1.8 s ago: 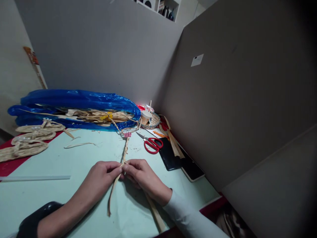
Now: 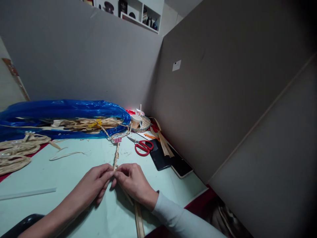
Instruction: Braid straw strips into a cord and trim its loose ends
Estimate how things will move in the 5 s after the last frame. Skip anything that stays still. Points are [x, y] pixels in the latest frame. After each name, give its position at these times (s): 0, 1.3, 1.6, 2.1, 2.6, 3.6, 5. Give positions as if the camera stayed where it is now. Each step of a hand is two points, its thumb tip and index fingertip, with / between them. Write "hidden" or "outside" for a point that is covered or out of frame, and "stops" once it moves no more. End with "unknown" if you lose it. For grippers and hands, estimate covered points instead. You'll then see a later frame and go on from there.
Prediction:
braided straw cord: [115, 165] [111, 171] [112, 172] [114, 171] [115, 169] [111, 174] [111, 174]
left hand: [118, 168]/[114, 181] [114, 169]/[114, 175] [115, 171]/[115, 175] [112, 179]/[112, 187] [114, 188]/[114, 200] [113, 173]/[111, 181] [107, 182]/[104, 195]
right hand: [115, 174]/[109, 185] [114, 172]/[113, 179] [109, 174]/[115, 186] [113, 175]/[111, 187] [112, 177]/[106, 183] [115, 188]/[116, 196] [111, 176]/[109, 192]

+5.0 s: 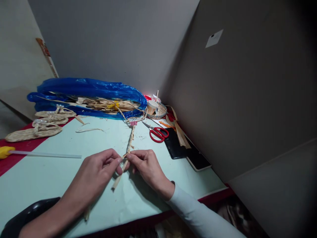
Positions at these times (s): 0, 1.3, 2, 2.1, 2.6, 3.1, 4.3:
left hand: [124, 159]/[122, 170] [131, 153]/[129, 160] [129, 153]/[125, 163] [130, 153]/[125, 162] [132, 159]/[128, 161] [127, 158]/[126, 165] [132, 155]/[130, 163]
right hand: [127, 155]/[126, 169] [129, 160]/[129, 172] [125, 173]/[122, 181] [126, 172]/[122, 174] [124, 164]/[125, 169] [126, 157]/[128, 173] [129, 163]/[123, 177]

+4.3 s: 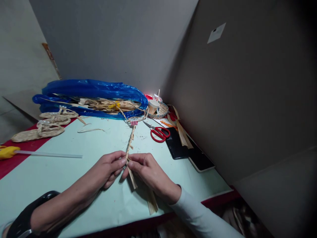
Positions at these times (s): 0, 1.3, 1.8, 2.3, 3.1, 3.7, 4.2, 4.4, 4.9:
left hand: [132, 155]/[130, 164] [129, 165]/[129, 170] [123, 163]/[123, 175] [121, 182]/[131, 174] [131, 160]/[127, 167] [130, 163]/[128, 168] [127, 166]/[127, 165] [125, 167]/[124, 165] [127, 189]/[134, 194]
right hand: [128, 163]/[123, 177] [122, 164]/[123, 172] [126, 161]/[127, 177] [123, 164]/[128, 178] [128, 166]/[127, 178] [122, 183]/[122, 189] [124, 162]/[122, 172] [126, 166]/[126, 174] [128, 166]/[128, 172]

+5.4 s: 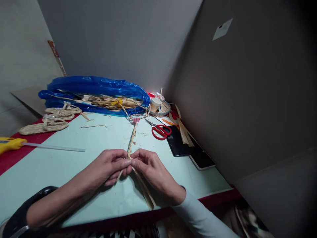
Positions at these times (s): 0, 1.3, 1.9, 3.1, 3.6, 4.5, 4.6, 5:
left hand: [133, 157]/[128, 167] [126, 163]/[122, 172] [126, 164]/[123, 177] [131, 160]/[127, 170] [126, 166]/[119, 177] [128, 166]/[126, 175] [126, 166]/[125, 175] [123, 181]/[129, 186]
right hand: [128, 157]/[128, 165] [127, 171]/[124, 168] [122, 161]/[126, 172] [125, 163]/[128, 172] [127, 173]/[129, 183] [124, 164]/[123, 174] [125, 164]/[126, 173] [128, 169]/[125, 177]

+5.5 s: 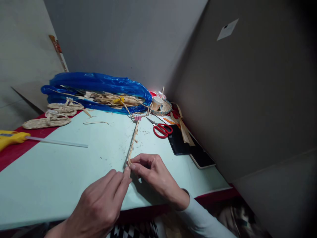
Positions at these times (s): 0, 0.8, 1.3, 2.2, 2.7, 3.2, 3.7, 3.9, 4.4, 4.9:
braided straw cord: [132, 147] [133, 148] [132, 148] [132, 148] [130, 147] [131, 147] [132, 151] [132, 152] [131, 155] [133, 152]
left hand: [119, 188]/[134, 173] [130, 167]/[128, 174] [132, 165]/[124, 173] [132, 164]/[128, 172] [129, 165]/[125, 175] [124, 175]/[125, 180] [122, 182]/[130, 178] [133, 167]/[131, 170] [132, 170]/[126, 179] [131, 174]/[129, 183]
right hand: [129, 165]/[127, 170] [130, 166]/[129, 173] [133, 168]/[131, 176] [131, 174]/[129, 169] [127, 168]/[128, 173] [128, 168]/[129, 172] [129, 168]/[130, 170] [130, 167]/[131, 168] [133, 171]/[132, 178] [134, 182]/[128, 192]

